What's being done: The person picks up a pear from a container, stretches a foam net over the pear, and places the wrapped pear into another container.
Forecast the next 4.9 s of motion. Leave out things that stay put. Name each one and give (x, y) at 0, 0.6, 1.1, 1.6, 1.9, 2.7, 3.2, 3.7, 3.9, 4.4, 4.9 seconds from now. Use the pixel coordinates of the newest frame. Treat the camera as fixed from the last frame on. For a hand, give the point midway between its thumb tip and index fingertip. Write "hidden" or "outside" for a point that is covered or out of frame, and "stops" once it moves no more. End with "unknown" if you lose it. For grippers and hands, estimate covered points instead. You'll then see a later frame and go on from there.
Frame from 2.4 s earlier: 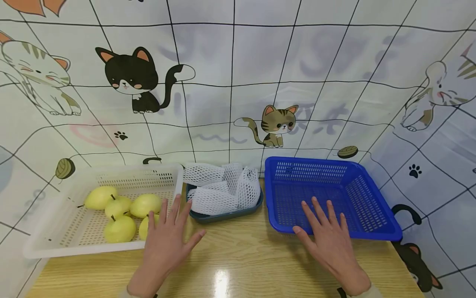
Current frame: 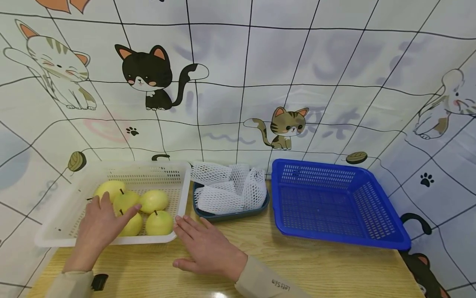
yellow pear: (129, 224) (130, 223) (130, 222) (127, 206) (127, 203) (159, 205) (205, 226) (232, 249) (234, 253) (237, 255) (238, 255)
left hand: (125, 203) (133, 223) (132, 217) (130, 205) (130, 200) (165, 200) (211, 224) (240, 249) (242, 253) (246, 253) (237, 252)

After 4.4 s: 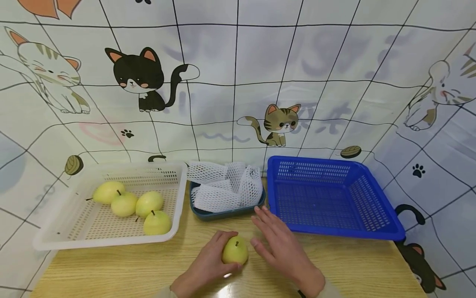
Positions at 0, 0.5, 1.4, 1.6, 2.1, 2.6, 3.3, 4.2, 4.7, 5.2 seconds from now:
white foam net sleeve: (216, 199) (216, 199) (212, 198) (212, 198) (215, 195) (226, 196) (237, 211) (244, 228) (242, 233) (234, 237)
left hand: (243, 250) (234, 249) (216, 228) (216, 229) (214, 229) (214, 230) (224, 213) (229, 215) stops
right hand: (255, 228) (241, 213) (224, 195) (225, 197) (229, 195) (239, 200) (248, 208) (252, 210) (245, 211) (249, 220)

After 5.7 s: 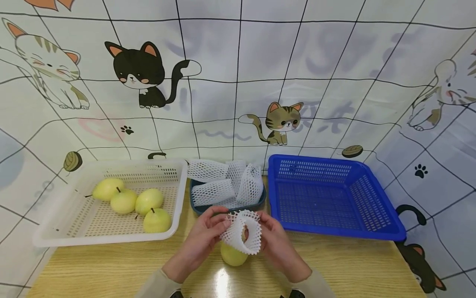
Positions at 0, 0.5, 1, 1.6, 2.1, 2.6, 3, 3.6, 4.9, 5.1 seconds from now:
yellow pear: (234, 252) (234, 252) (234, 252) (234, 252) (234, 252) (235, 248) (236, 242) (236, 241) stops
white foam net sleeve: (242, 233) (239, 242) (238, 246) (236, 245) (236, 245) (235, 240) (236, 236) (235, 242) stops
left hand: (232, 217) (227, 223) (228, 231) (225, 234) (225, 235) (224, 231) (223, 230) (223, 234) (224, 238) (234, 238)
right hand: (254, 223) (251, 230) (249, 234) (249, 233) (250, 233) (250, 229) (252, 229) (254, 234) (255, 235) (246, 237)

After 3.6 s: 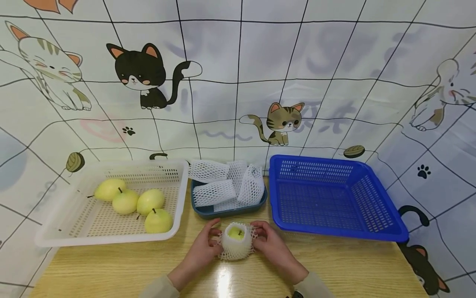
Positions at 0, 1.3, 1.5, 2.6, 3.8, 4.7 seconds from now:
yellow pear: (237, 242) (238, 240) (238, 239) (237, 235) (230, 223) (231, 222)
white foam net sleeve: (237, 243) (237, 241) (237, 240) (237, 233) (230, 223) (231, 222)
left hand: (224, 235) (225, 238) (235, 239) (238, 234) (231, 222) (231, 220)
right hand: (255, 234) (256, 236) (247, 237) (244, 235) (246, 234) (252, 225)

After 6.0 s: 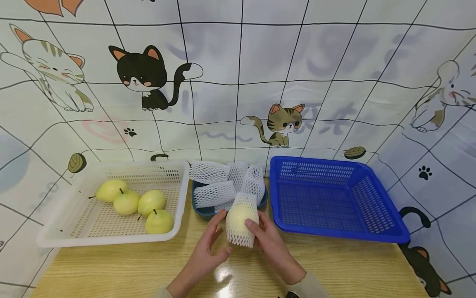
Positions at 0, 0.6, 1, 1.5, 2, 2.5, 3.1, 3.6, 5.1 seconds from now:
yellow pear: (242, 219) (242, 219) (244, 218) (241, 221) (234, 224) (231, 221) (233, 219) (244, 222) (305, 200)
white foam net sleeve: (242, 219) (242, 219) (244, 218) (241, 222) (234, 225) (232, 221) (233, 220) (244, 223) (306, 200)
left hand: (232, 228) (231, 232) (232, 238) (228, 236) (229, 219) (226, 216) (227, 215) (238, 218) (281, 237)
right hand: (250, 215) (250, 214) (253, 213) (251, 215) (247, 220) (250, 227) (250, 241) (256, 216) (313, 191)

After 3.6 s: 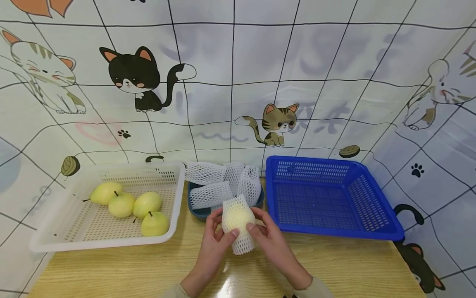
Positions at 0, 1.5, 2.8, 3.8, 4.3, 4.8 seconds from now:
yellow pear: (239, 223) (299, 199) (340, 182) (343, 188) stops
white foam net sleeve: (239, 223) (299, 200) (340, 184) (342, 189) stops
left hand: (233, 219) (276, 237) (284, 246) (285, 246) (285, 246) (274, 238)
right hand: (251, 216) (308, 190) (340, 177) (342, 186) (346, 166) (336, 170)

